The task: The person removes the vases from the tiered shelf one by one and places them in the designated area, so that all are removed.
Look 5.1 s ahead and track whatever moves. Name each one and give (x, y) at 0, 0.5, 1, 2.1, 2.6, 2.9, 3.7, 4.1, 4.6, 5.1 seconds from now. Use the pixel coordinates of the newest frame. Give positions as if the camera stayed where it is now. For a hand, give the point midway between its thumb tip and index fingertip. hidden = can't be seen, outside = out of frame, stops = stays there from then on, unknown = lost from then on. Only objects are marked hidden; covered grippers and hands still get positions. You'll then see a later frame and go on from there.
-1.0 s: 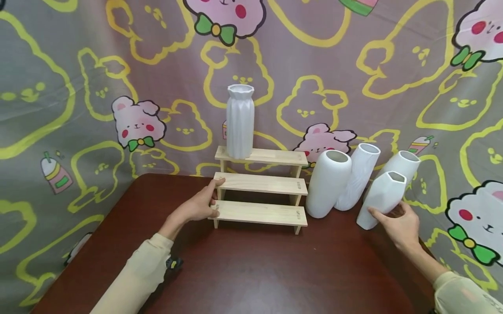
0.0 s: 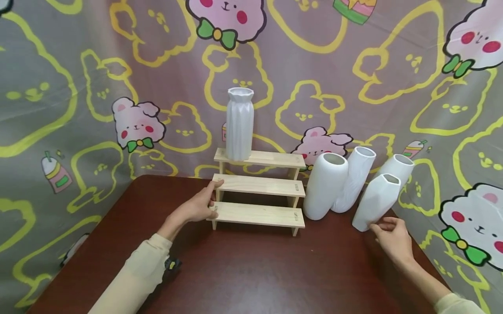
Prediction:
white ribbed vase with scalloped rim: (240, 125) (240, 125) (240, 125) (240, 125) (240, 125) (240, 125) (240, 124) (240, 126) (243, 133) (254, 150)
right hand: (379, 222) (376, 216) (346, 199) (272, 152) (248, 144) (244, 142) (236, 141) (235, 143) (240, 150) (252, 169)

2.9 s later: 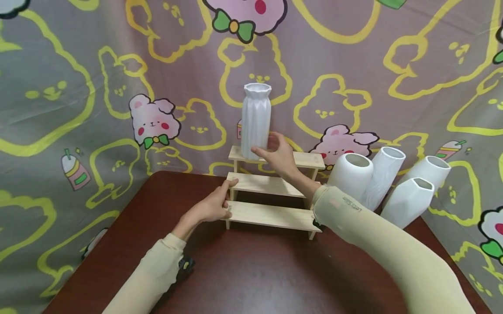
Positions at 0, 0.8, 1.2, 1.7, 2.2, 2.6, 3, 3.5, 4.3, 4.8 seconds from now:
white ribbed vase with scalloped rim: (255, 122) (256, 122) (256, 123) (259, 131) (271, 149) (288, 176) (308, 194) (339, 208) (375, 216) (378, 217)
right hand: (260, 140) (252, 139) (251, 141) (255, 149) (268, 169) (284, 197) (302, 215) (331, 228) (366, 231) (368, 230)

